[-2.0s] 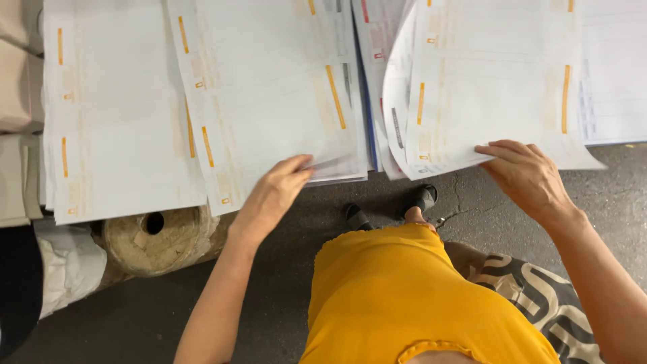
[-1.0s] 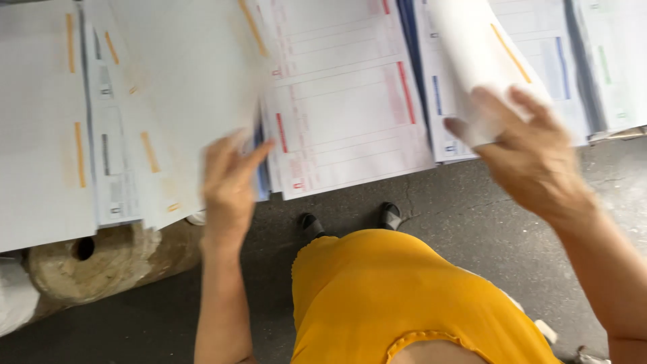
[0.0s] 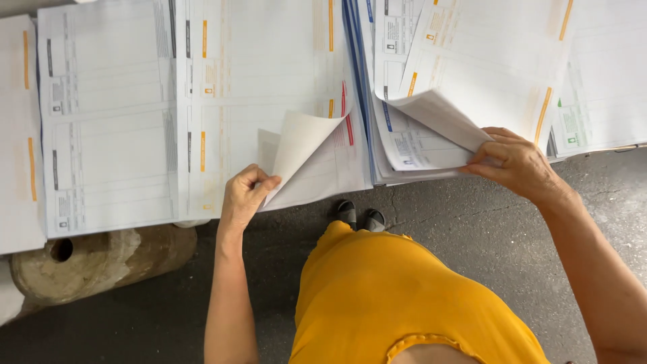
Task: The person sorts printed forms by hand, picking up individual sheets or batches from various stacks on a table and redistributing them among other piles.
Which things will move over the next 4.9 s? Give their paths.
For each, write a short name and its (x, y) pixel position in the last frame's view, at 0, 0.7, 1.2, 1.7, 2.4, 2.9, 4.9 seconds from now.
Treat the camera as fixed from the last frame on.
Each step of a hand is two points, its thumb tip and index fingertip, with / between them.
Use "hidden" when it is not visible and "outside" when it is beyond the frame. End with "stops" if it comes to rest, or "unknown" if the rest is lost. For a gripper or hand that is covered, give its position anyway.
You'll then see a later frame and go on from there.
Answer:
batch of orange-topped printed forms: (475, 66) (455, 56) (573, 44) (565, 55) (536, 68) outside outside
batch of orange-topped printed forms: (263, 99) (236, 105) (337, 102) (317, 93) (350, 79) (436, 88) outside
left hand: (280, 184)/(269, 191) (249, 159)/(247, 149) (373, 197)/(376, 191) (318, 152)/(280, 129) (394, 123)/(412, 99) (472, 179)/(489, 164) outside
right hand: (468, 169)/(473, 164) (532, 79)/(548, 39) (566, 153)/(568, 156) (555, 166)/(555, 160) (535, 160)/(546, 167) outside unknown

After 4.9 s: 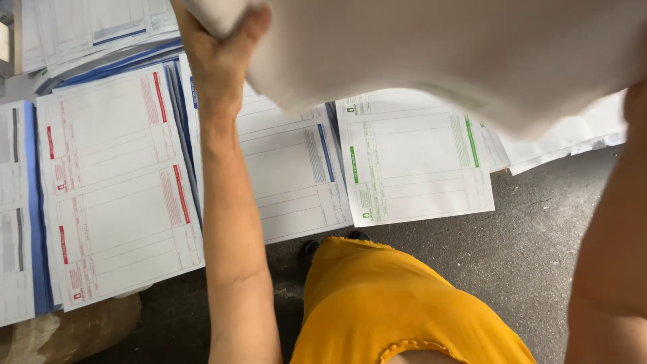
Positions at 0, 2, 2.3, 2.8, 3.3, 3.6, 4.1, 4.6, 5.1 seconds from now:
batch of orange-topped printed forms: hidden hidden hidden outside outside outside outside outside (13, 242)
left hand: (272, 31)/outside (291, 199)/(293, 187) (125, 270)/(111, 254) outside outside outside (40, 322)/(27, 314) outside outside

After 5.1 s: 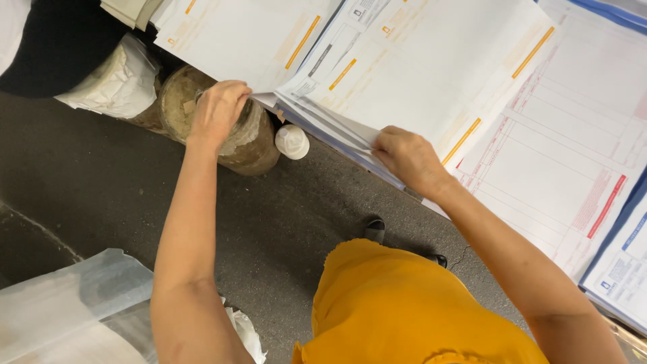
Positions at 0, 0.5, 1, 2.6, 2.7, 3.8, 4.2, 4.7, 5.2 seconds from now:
batch of orange-topped printed forms: (440, 71) (441, 72) (576, 146) outside outside outside outside outside outside
batch of orange-topped printed forms: (248, 30) (256, 30) (372, 34) outside outside outside outside outside outside
left hand: (247, 93)/(249, 88) (229, 80)/(222, 82) (326, 106)/(340, 108) (492, 259)/(514, 245) (500, 258)/(513, 249) (527, 186)/(544, 166) (546, 174)/(574, 153) (575, 285)/(592, 276) (612, 295)/(605, 281)
right hand: (378, 151)/(378, 147) (434, 120)/(439, 108) (521, 242)/(519, 230) outside outside (626, 327)/(624, 317) (632, 306)/(633, 300) outside outside

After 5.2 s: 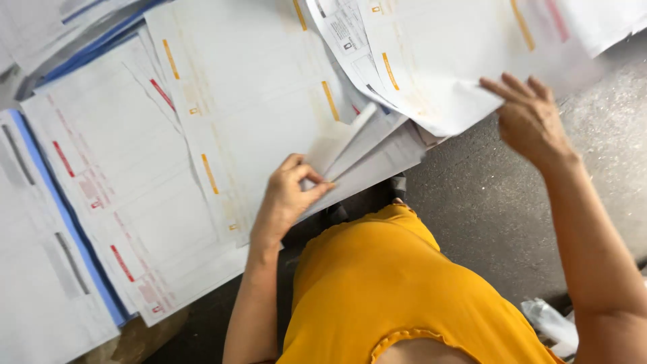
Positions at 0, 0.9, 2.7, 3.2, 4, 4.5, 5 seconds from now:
batch of orange-topped printed forms: (460, 45) (580, 2) outside outside outside outside hidden
batch of orange-topped printed forms: (258, 111) (368, 82) outside outside outside outside hidden
left hand: (328, 185)/(319, 180) (435, 137)/(453, 119) outside (360, 11)/outside (357, 96)/(364, 74) (389, 137)/(394, 125) (329, 192)/(332, 181)
right hand: (506, 113)/(497, 120) (616, 30)/outside outside outside (640, 52)/outside outside (457, 86)/(458, 53)

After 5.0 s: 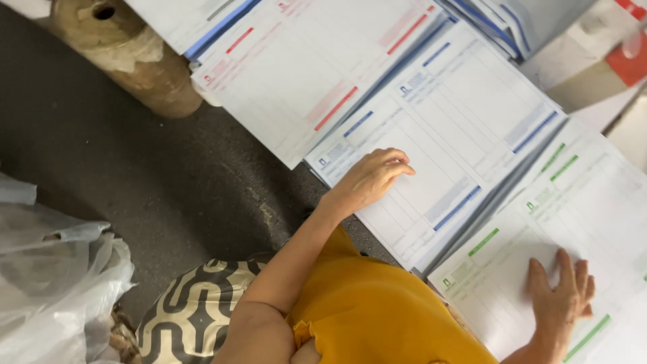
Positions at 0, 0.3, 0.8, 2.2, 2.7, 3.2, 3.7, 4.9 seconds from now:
left hand: (397, 173)/(408, 172) (288, 90)/(297, 70) outside outside outside (199, 34)/(199, 23) (200, 26)/(198, 21) outside
right hand: (531, 263)/(562, 252) (514, 230)/(538, 221) (410, 197)/(424, 190) (332, 129)/(339, 119) (322, 123)/(330, 110) (213, 34)/(208, 16) (190, 39)/outside outside

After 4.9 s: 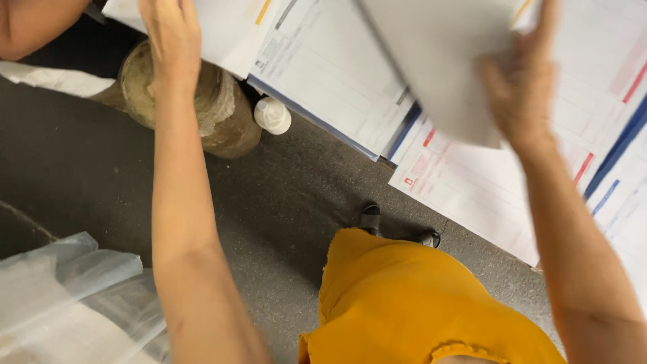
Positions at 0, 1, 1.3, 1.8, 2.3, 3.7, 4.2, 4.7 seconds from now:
batch of orange-topped printed forms: (445, 56) (576, 155) (636, 167) (635, 195) outside (646, 215) (646, 213) outside
batch of orange-topped printed forms: (217, 25) (375, 29) (357, 26) outside outside (482, 96) (480, 97) (470, 94)
left hand: (181, 3)/outside (354, 140)/(364, 132) (338, 142)/(347, 135) (270, 82)/(267, 79) (270, 50)/(263, 49) (434, 201)/(444, 194) (438, 181)/(439, 173) (420, 153)/(416, 152)
right hand: (490, 71)/(516, 15) (513, 235)/(515, 236) outside (615, 279)/(608, 280) (574, 296)/(579, 281) (608, 283)/(611, 283) outside outside

